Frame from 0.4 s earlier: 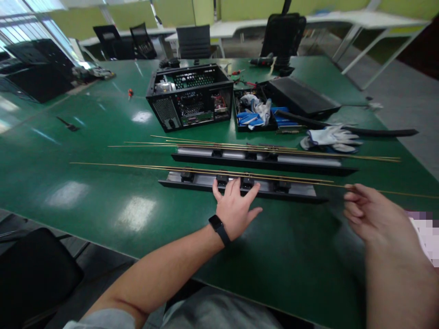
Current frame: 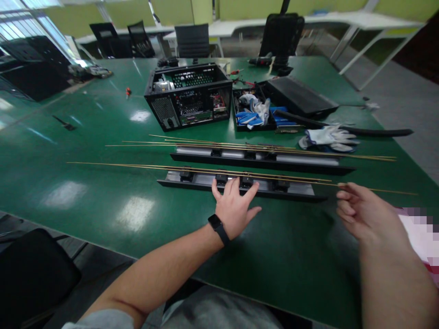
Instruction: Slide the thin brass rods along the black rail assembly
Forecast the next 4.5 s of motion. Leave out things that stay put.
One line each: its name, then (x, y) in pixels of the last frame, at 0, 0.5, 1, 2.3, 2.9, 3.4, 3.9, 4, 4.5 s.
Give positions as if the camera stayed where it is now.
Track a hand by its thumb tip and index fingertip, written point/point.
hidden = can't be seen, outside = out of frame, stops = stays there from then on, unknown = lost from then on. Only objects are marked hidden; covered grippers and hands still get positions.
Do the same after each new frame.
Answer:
thin brass rod: (261, 177) (240, 175) (223, 173) (224, 173) (213, 173) (247, 175) (251, 175) (226, 173) (227, 172)
right hand: (341, 184)/(342, 185) (337, 185)/(337, 185) (325, 179)/(332, 185) (335, 182)/(336, 185) (321, 184)/(322, 187) (366, 188)/(371, 189) (372, 189)/(374, 189) (342, 184)/(342, 185) (339, 184)/(339, 185)

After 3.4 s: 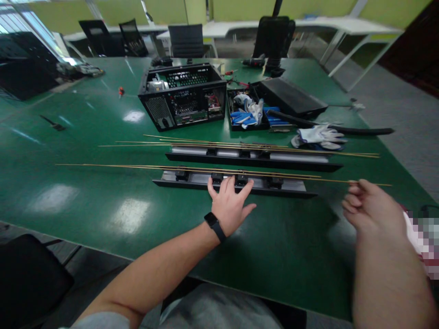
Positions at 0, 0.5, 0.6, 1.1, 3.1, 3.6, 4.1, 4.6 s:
thin brass rod: (241, 174) (245, 174) (221, 172) (222, 171) (191, 170) (234, 173) (259, 175) (226, 172)
right hand: (351, 183)/(355, 183) (356, 184)/(359, 184) (330, 180)/(330, 181) (327, 180)/(327, 180) (299, 176)/(304, 181) (349, 183)/(349, 183) (361, 186)/(364, 184) (320, 181)/(322, 180)

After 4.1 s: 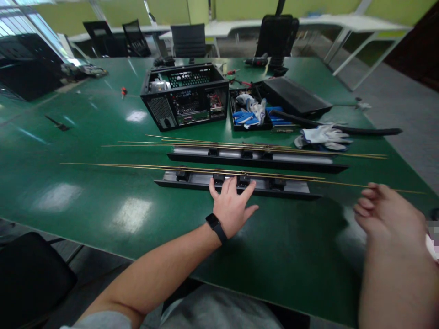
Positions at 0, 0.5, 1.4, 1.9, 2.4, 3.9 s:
thin brass rod: (262, 175) (228, 173) (247, 174) (257, 175) (244, 174) (216, 171)
right hand: (369, 188)/(372, 186) (326, 182)/(327, 182) unknown

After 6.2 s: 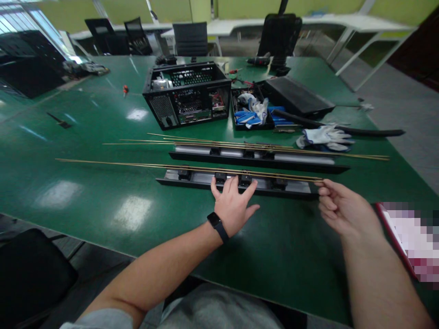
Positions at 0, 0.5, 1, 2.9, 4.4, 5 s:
thin brass rod: (192, 168) (210, 170) (187, 167) (187, 169) (208, 171) (186, 169)
right hand: (319, 180)/(323, 182) (345, 185)/(347, 185) (303, 176)/(305, 182) (304, 176)/(309, 182) (339, 183)/(341, 183) (305, 177)/(310, 184)

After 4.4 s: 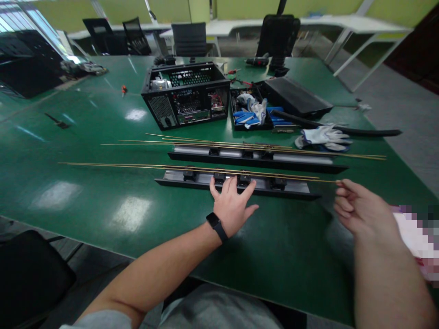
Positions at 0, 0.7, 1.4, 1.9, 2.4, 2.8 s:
thin brass rod: (207, 171) (185, 169) (229, 173) (228, 172) (190, 169) (187, 170)
right hand: (338, 182)/(341, 183) (304, 176)/(309, 183) (368, 191)/(376, 190) (365, 189)/(371, 188) (310, 178)/(315, 183) (304, 176)/(311, 182)

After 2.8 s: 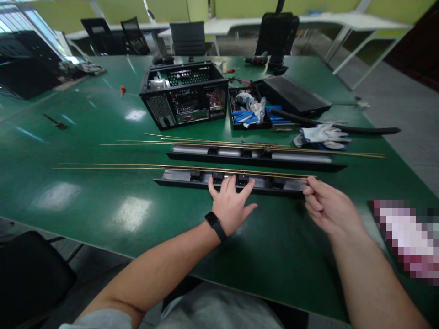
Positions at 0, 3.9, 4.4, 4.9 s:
thin brass rod: (185, 170) hidden (243, 173) (252, 174)

